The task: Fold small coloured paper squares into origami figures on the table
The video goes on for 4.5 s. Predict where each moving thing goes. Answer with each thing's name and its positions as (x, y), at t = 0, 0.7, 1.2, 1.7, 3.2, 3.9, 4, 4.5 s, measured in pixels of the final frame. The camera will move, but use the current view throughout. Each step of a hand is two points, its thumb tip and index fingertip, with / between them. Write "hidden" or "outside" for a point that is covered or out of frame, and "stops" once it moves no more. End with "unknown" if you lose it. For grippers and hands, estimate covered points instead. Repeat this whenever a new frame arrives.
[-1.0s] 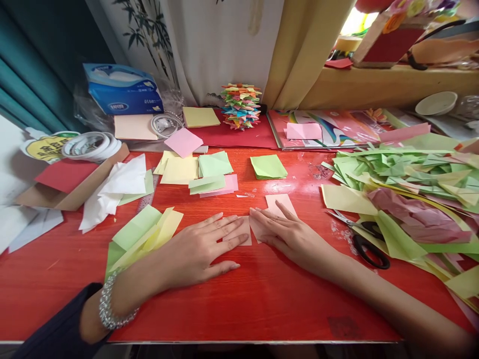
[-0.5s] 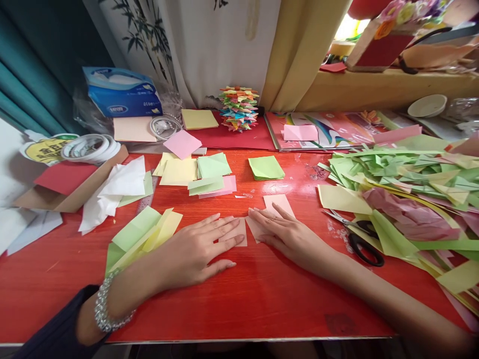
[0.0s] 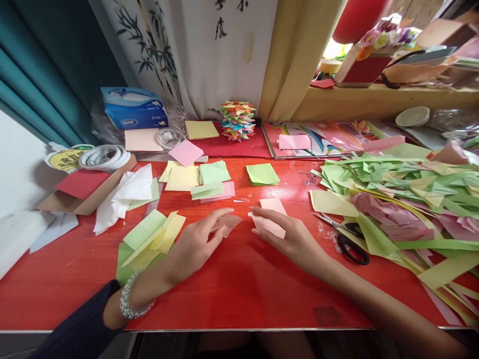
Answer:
pale pink paper square: (228, 223) (268, 185) (217, 266) (250, 218) (274, 222) (255, 213) (256, 209) (265, 212)
left hand: (225, 230)/(234, 214) (260, 162)/(256, 172) (226, 49)/(243, 80) unknown
right hand: (257, 230)/(249, 210) (277, 189)/(274, 193) (241, 257)/(238, 260) (261, 215)/(260, 222) (277, 203)/(266, 213) (265, 215)/(260, 226) (266, 213)/(260, 222) (282, 198)/(261, 208)

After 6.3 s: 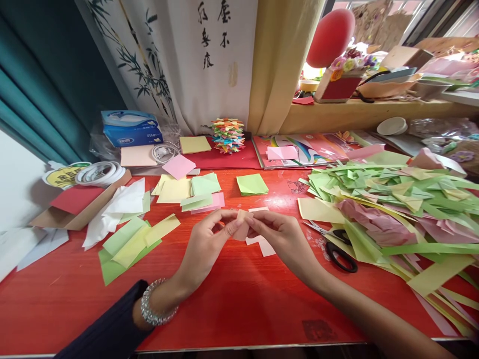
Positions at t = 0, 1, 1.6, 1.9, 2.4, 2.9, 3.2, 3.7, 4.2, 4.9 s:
pale pink paper square: (241, 226) (238, 233) (243, 240) (248, 228) (241, 222) (246, 227) (253, 228) (250, 232) (253, 233) (251, 237)
left hand: (240, 220)/(242, 217) (240, 219)/(240, 224) (243, 228)/(235, 231) (242, 226)/(238, 232) (235, 219)/(241, 217) (238, 221)/(240, 211) (249, 232)/(248, 216) (237, 226)/(244, 222) (240, 233)/(250, 228) (246, 224)/(247, 230)
right hand: (250, 218)/(240, 221) (245, 222)/(242, 231) (245, 223)/(247, 233) (254, 210)/(255, 221) (251, 209)/(249, 222) (251, 211)/(257, 226) (253, 212)/(249, 226) (255, 212)/(248, 224) (255, 212)/(244, 221) (251, 219)/(248, 227)

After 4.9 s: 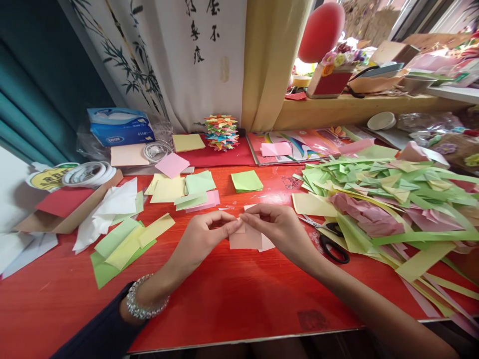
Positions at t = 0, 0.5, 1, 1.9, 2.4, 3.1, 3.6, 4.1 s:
pale pink paper square: (245, 233) (244, 235) (244, 236) (245, 238) (244, 238) (239, 231) (236, 232) (236, 228)
left hand: (240, 221)/(241, 227) (240, 223)/(234, 239) (241, 227)/(240, 237) (244, 229)/(243, 235) (240, 228)/(244, 236) (236, 220)/(237, 224) (233, 215)/(233, 224) (231, 213)/(238, 214)
right hand: (245, 216)/(243, 224) (241, 216)/(240, 223) (243, 216)/(242, 226) (240, 219)/(242, 227) (239, 219)/(242, 228) (242, 216)/(244, 223) (241, 218)/(239, 222) (247, 220)/(235, 216)

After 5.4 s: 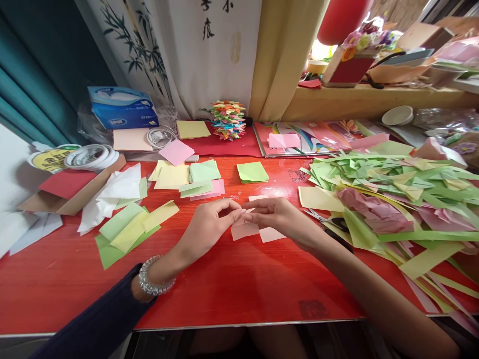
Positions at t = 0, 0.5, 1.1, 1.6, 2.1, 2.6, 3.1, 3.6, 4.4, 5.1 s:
pale pink paper square: (244, 224) (246, 220) (246, 220) (244, 223) (245, 218) (249, 206) (248, 207) (248, 213) (247, 224) (249, 228)
left hand: (245, 210)/(246, 218) (244, 208)/(245, 214) (245, 210)/(242, 223) (246, 209)/(246, 216) (240, 202)/(240, 211) (238, 199)/(239, 202) (240, 200)/(241, 203) (241, 202)/(242, 207) (244, 212)/(246, 217) (248, 217)/(250, 222)
right hand: (245, 216)/(238, 210) (247, 208)/(245, 217) (247, 210)/(245, 218) (245, 214)/(244, 223) (251, 205)/(248, 214) (255, 197)/(251, 204) (255, 201)/(252, 184) (252, 201)/(248, 203) (248, 220)/(239, 218) (247, 225)/(238, 218)

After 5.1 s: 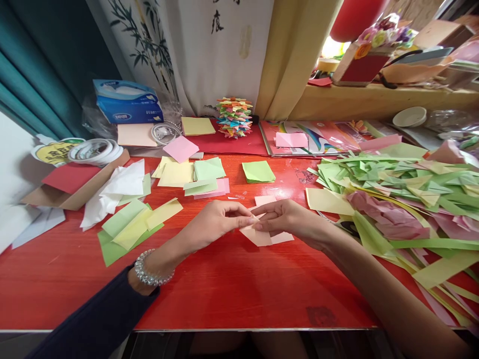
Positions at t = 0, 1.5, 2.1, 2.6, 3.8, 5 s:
pale pink paper square: (256, 230) (253, 202) (253, 210) (253, 212) (255, 215) (253, 208)
left hand: (255, 219)/(257, 223) (251, 207)/(249, 212) (246, 202)/(249, 198) (245, 197)/(250, 198) (253, 212)/(251, 215) (246, 201)/(247, 204)
right hand: (255, 227)/(244, 219) (254, 207)/(256, 217) (259, 204)/(252, 197) (263, 203)/(255, 202) (257, 204)/(252, 208) (255, 207)/(254, 216)

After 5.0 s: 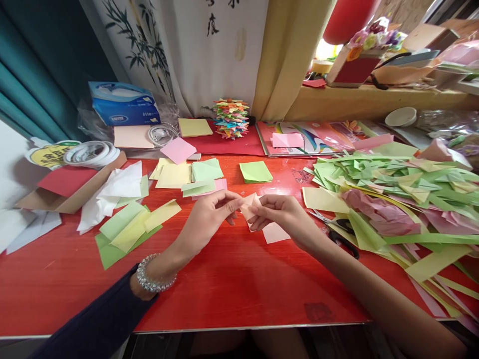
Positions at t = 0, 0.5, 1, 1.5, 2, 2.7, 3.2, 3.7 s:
pale pink paper square: (251, 207) (251, 209) (251, 210) (250, 208) (249, 210) (245, 210) (246, 212) (244, 215)
left hand: (244, 201)/(245, 204) (249, 206)/(249, 200) (248, 204)/(253, 202) (248, 207)/(251, 202) (243, 205)/(247, 202) (244, 203)/(249, 195) (248, 207)/(251, 208) (247, 207)/(248, 209)
right hand: (252, 206)/(252, 216) (254, 209)/(251, 212) (254, 206)/(251, 210) (255, 204)/(253, 202) (258, 204)/(254, 203) (247, 214)/(248, 219) (246, 215)/(249, 222) (252, 207)/(251, 212)

